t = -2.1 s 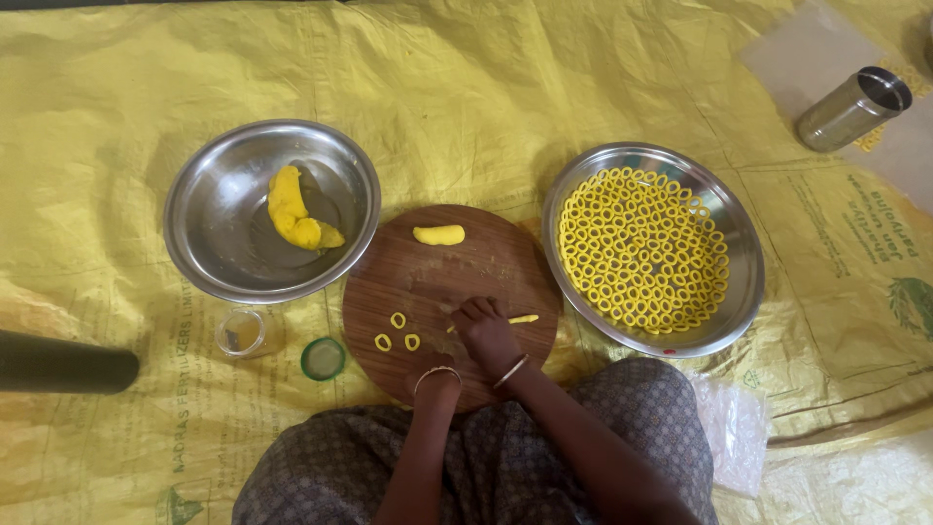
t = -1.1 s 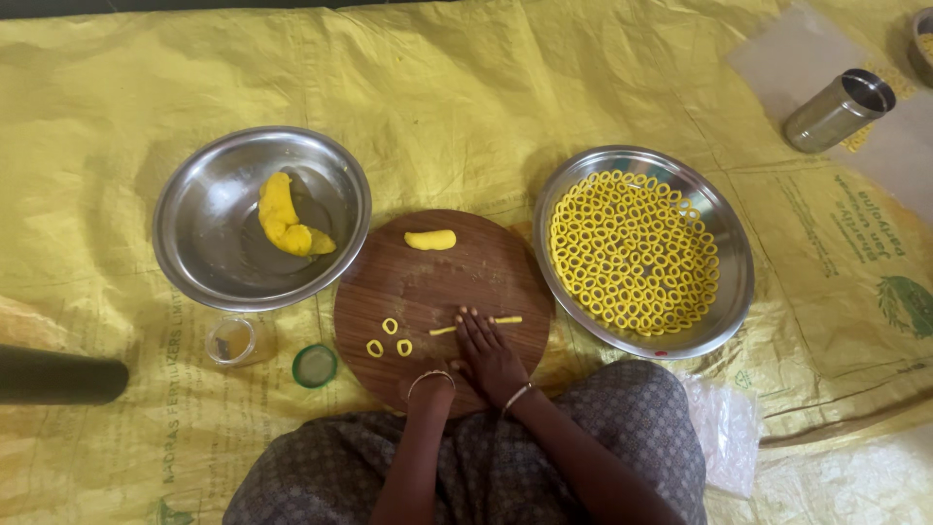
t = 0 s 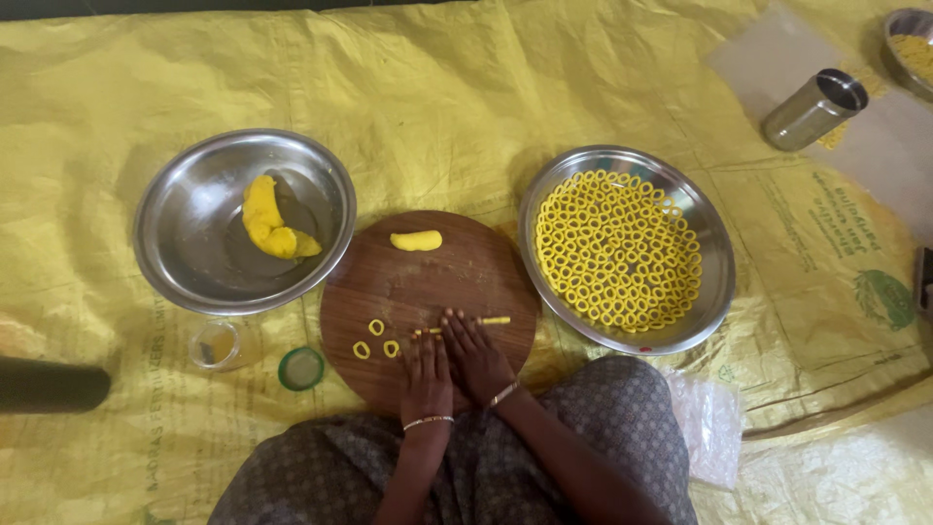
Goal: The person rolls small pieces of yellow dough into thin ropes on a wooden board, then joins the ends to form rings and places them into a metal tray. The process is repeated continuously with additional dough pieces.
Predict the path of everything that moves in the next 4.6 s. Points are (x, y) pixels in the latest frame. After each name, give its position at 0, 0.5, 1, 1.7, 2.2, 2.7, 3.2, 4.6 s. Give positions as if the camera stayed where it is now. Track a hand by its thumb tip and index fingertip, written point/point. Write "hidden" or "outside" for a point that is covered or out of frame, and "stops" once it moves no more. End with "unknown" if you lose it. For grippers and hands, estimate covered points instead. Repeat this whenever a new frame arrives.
thin yellow dough rope: (462, 325) (463, 325) (464, 334) (467, 335) (470, 335) (472, 331) (471, 314) (481, 324)
left hand: (444, 376)/(436, 338) (455, 352)/(450, 314) (431, 363)/(445, 318) (455, 393)/(444, 376) (466, 387)/(436, 362) (463, 388)/(449, 370) (458, 382)/(439, 361) (463, 390)/(448, 366)
right hand: (448, 364)/(445, 319) (464, 352)/(466, 312) (469, 364)/(476, 322) (456, 382)/(464, 332) (462, 370)/(469, 328) (466, 363)/(477, 321) (465, 340)/(486, 298) (481, 355)/(508, 310)

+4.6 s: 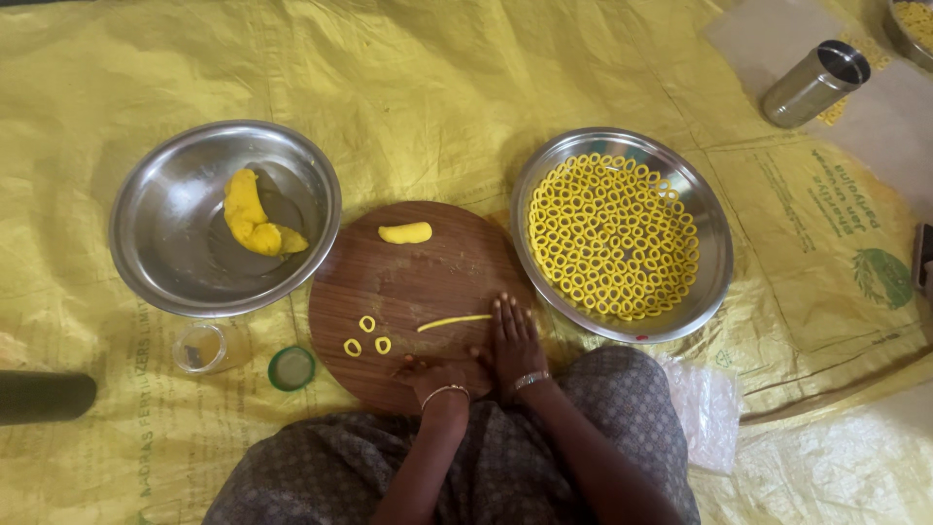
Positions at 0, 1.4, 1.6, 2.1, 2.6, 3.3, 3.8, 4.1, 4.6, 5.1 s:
thin yellow dough rope: (471, 318) (489, 322) (487, 322) (443, 340) (435, 340) (436, 344) (438, 344) (433, 339) stops
left hand: (454, 386)/(439, 361) (450, 323)/(451, 312) (448, 322)/(450, 311) (402, 365)/(404, 355) (401, 369)/(403, 344) (396, 364)/(398, 338) (392, 360)/(393, 339) (392, 360)/(393, 340) (389, 359)/(387, 339) (386, 362)/(383, 341)
right hand: (472, 350)/(498, 303) (530, 334)/(533, 307) (525, 328)/(528, 313) (483, 321)/(472, 304) (449, 354)/(455, 307) (463, 369)/(471, 317) (471, 373)/(479, 320) (459, 347)/(468, 295) (463, 342)/(474, 292) (469, 343)/(481, 292)

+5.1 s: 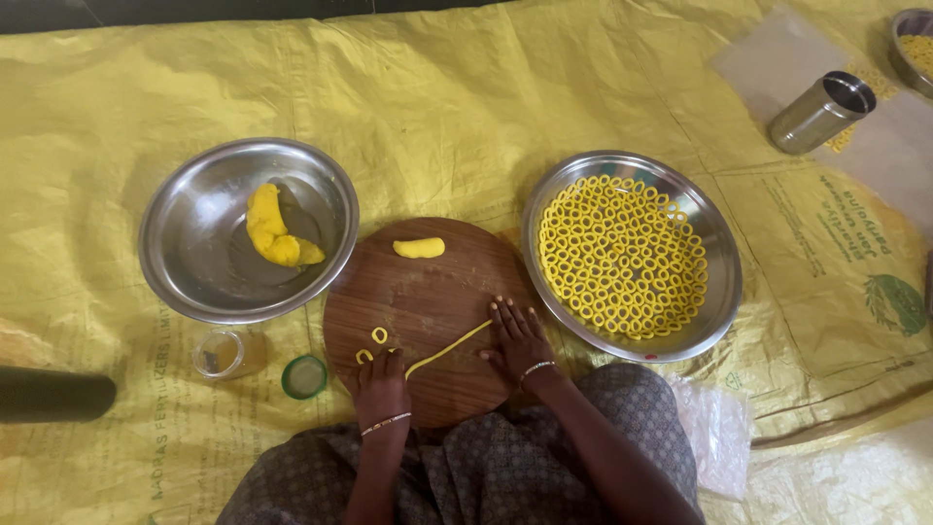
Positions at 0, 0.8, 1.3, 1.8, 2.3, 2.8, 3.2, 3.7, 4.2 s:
thin yellow dough rope: (450, 346) (454, 345) (456, 342) (461, 340) (476, 332) (475, 330) (486, 324) stops
left hand: (400, 371)/(398, 350) (399, 374)/(397, 356) (412, 379)/(399, 372) (407, 377)/(403, 372) (432, 371)/(425, 366) (429, 365)/(440, 369) (443, 352)/(451, 350) (441, 350)/(441, 350) (442, 349)/(436, 348)
right hand: (481, 354)/(494, 305) (484, 350)/(501, 302) (495, 333)/(502, 292) (518, 329)/(513, 311) (443, 382)/(448, 361) (455, 365)/(451, 356) (467, 364)/(467, 350) (469, 354)/(467, 343) (462, 356)/(458, 343)

